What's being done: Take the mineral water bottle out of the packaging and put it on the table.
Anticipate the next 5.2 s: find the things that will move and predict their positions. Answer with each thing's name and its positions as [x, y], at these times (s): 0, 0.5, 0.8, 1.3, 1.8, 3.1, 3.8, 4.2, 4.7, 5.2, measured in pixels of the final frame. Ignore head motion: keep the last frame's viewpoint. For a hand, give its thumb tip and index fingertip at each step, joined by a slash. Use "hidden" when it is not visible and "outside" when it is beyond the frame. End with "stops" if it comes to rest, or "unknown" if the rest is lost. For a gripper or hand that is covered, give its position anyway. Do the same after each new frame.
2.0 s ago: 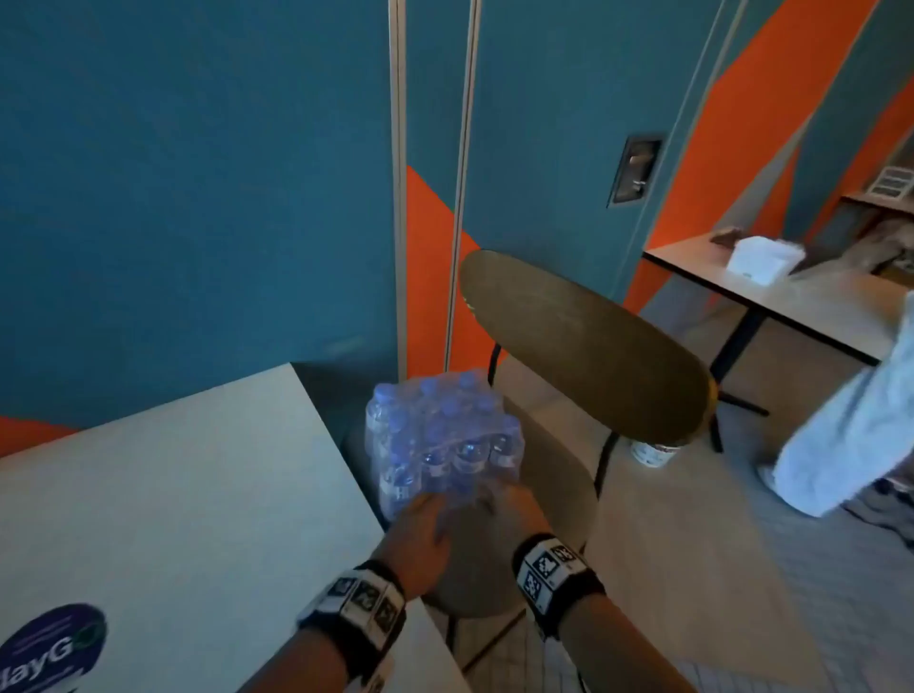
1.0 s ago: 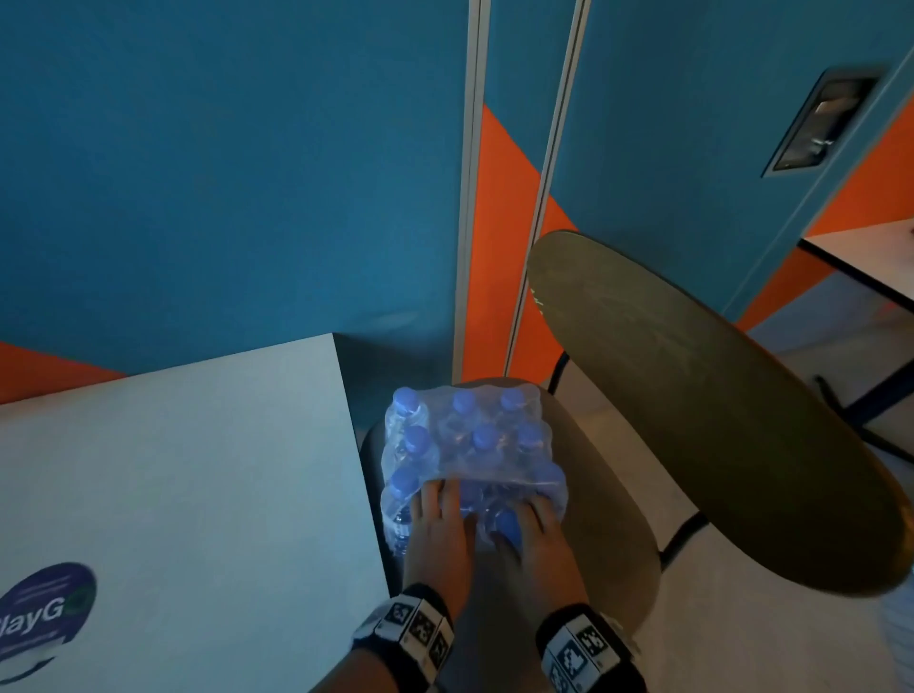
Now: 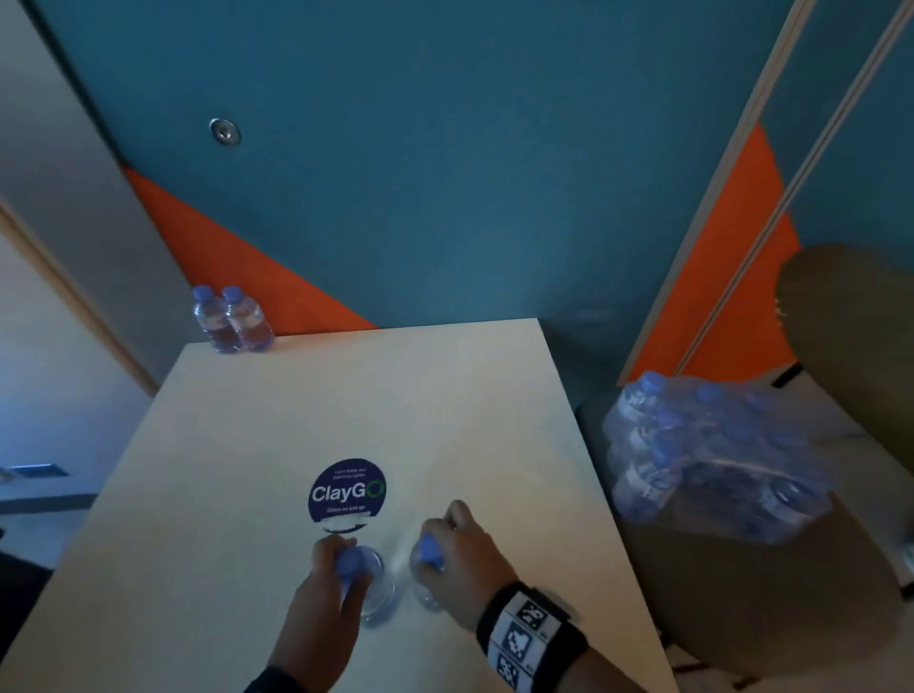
clear plastic bottle packaging: [714, 457] [714, 457] [714, 457] [719, 444] [744, 442] [722, 453] [728, 431] [736, 440] [728, 457] [728, 457]
blue-capped water bottle: [643, 486] [643, 486] [643, 486] [658, 471] [683, 482] hidden hidden hidden [366, 655] hidden
blue-capped water bottle: [785, 503] [785, 503] [785, 503] [760, 488] [770, 520] [408, 614] stops
blue-capped water bottle: [734, 433] [734, 433] [734, 433] [734, 433] [734, 433] hidden [710, 437] [720, 481] [528, 634] hidden
blue-capped water bottle: [783, 439] [783, 439] [783, 439] [783, 439] [783, 439] hidden [779, 438] [773, 479] [578, 593] [540, 588]
left hand: [371, 577]/[361, 550] [608, 575]/[596, 544] [701, 524]/[721, 472] [690, 509]/[687, 465] [707, 485]/[705, 461] [619, 632]/[637, 608] [733, 474]/[728, 441] [726, 497]/[736, 469] [545, 661]/[542, 605] [581, 630]/[564, 595]
right hand: [418, 555]/[428, 546] [674, 518]/[673, 518] [790, 501]/[777, 473] [777, 489]/[777, 463] [787, 513]/[789, 476] [665, 528]/[660, 528] [752, 482]/[757, 464] [764, 525]/[751, 492] [570, 607]/[563, 599] [577, 547]/[576, 502]

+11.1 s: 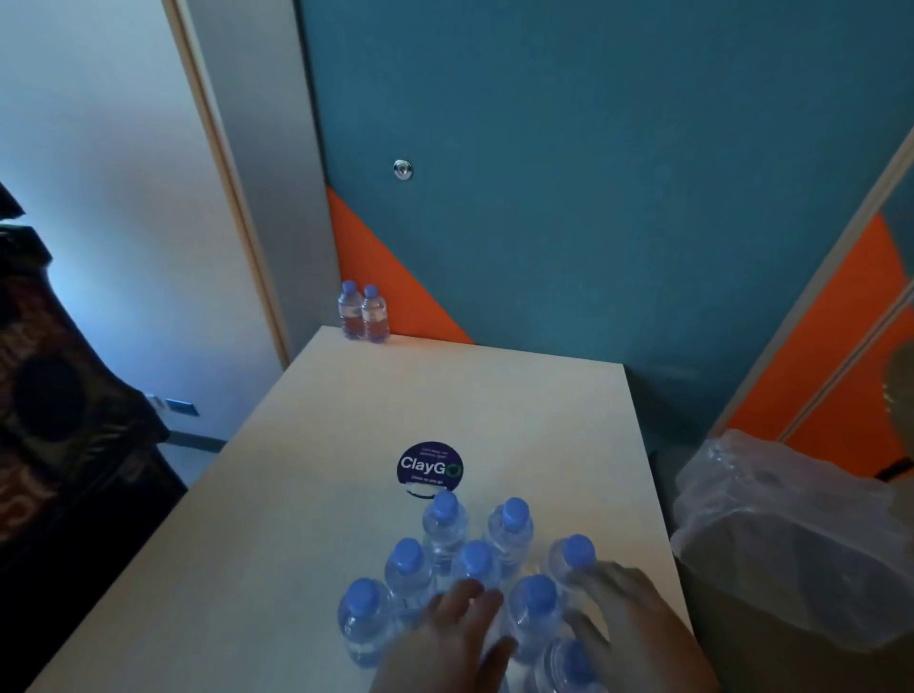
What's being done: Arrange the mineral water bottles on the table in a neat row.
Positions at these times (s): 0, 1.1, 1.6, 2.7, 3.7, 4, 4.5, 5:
blue-capped water bottle: [444, 526] [444, 526] [444, 526] [444, 526] [352, 372] [344, 355] [353, 348] [358, 343]
blue-capped water bottle: [408, 574] [367, 338] [356, 330] [367, 321] stops
blue-capped water bottle: [366, 620] [310, 349] [328, 329] [337, 313] stops
blue-capped water bottle: hidden hidden hidden [340, 537] [290, 369] [310, 345] [326, 339] [329, 335]
left hand: [503, 662]/[498, 621] [308, 327]/[318, 321] [325, 310]/[335, 306] [348, 516]/[372, 490] [297, 366]/[298, 349] [315, 337]/[317, 325] [332, 325]/[330, 309] [358, 448]/[370, 425]
right hand: [596, 630]/[588, 589] [385, 326]/[383, 331] [359, 312]/[363, 310] [411, 482]/[413, 472] [354, 350]/[354, 353] [343, 330]/[346, 335] [347, 318]/[348, 321] [398, 438]/[398, 434]

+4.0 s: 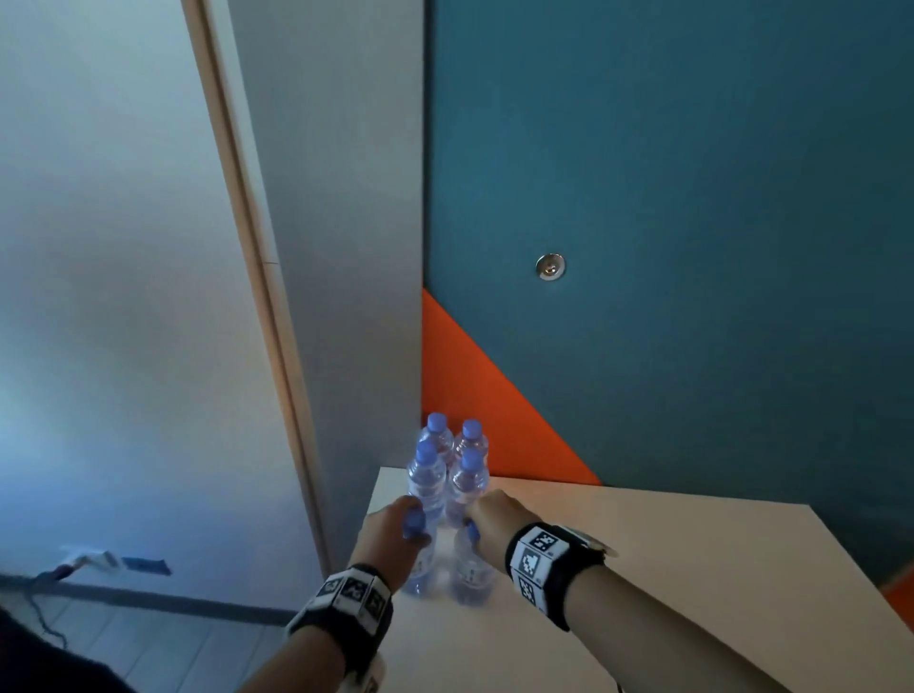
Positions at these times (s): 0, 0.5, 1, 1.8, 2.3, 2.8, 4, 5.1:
blue-capped water bottle: [471, 563] [463, 529] [467, 509] stops
blue-capped water bottle: outside outside outside outside [509, 663] [462, 573] [464, 544] [464, 544]
blue-capped water bottle: outside outside outside outside [417, 651] [412, 564] [415, 539] [415, 539]
blue-capped water bottle: hidden hidden hidden hidden hidden hidden outside [406, 617]
blue-capped water bottle: outside outside outside hidden hidden hidden outside [457, 623]
blue-capped water bottle: [417, 554] [424, 522] [422, 503] stops
left hand: [427, 541]/[424, 516] [437, 505]/[426, 471] outside outside [428, 647]/[426, 611] [422, 546]/[417, 528] outside [420, 607]/[411, 568]
right hand: [477, 530]/[478, 534] [463, 492]/[457, 491] outside outside [520, 622]/[507, 621] [461, 538]/[460, 537] outside [465, 588]/[468, 582]

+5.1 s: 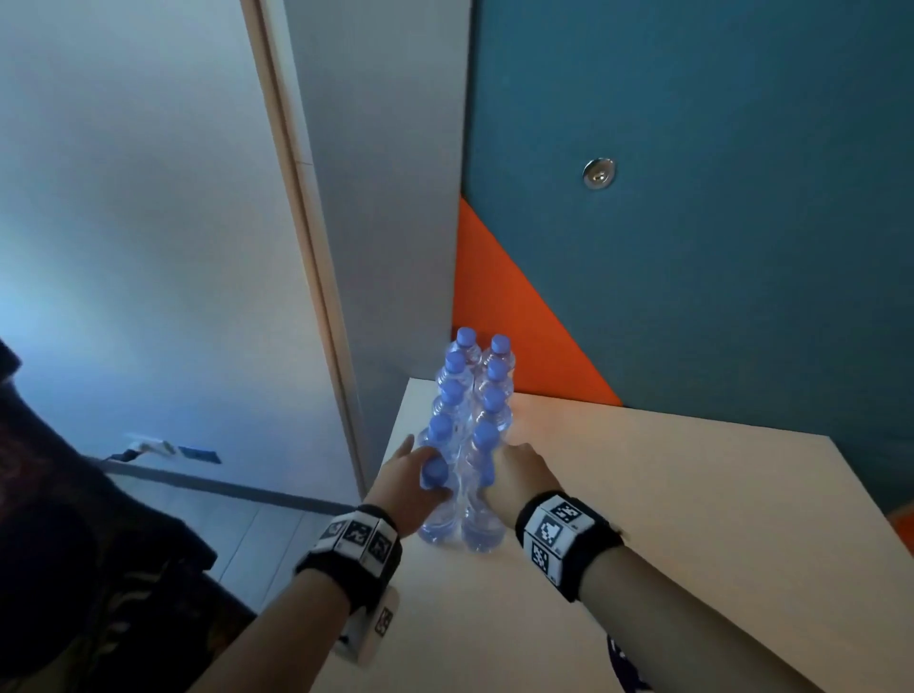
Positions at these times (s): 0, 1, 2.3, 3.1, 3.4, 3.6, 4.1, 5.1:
blue-capped water bottle: [436, 500] [437, 501] [439, 474] stops
blue-capped water bottle: [481, 507] [481, 511] [489, 485] stops
blue-capped water bottle: hidden hidden outside [432, 579] [424, 580] [423, 574] [426, 572] [431, 564]
blue-capped water bottle: hidden hidden outside [497, 600] [478, 574] stops
left hand: [448, 492]/[441, 460] [457, 499]/[452, 470] outside [434, 551]/[441, 518] [432, 559]/[436, 517] [443, 550]/[434, 511] [441, 545]/[440, 516] [437, 551]/[438, 509]
right hand: [491, 477]/[493, 474] [497, 479]/[494, 470] outside [516, 578]/[515, 585] [485, 545]/[488, 540] [482, 544]/[502, 518] [492, 530]/[495, 527] [500, 542]/[500, 543]

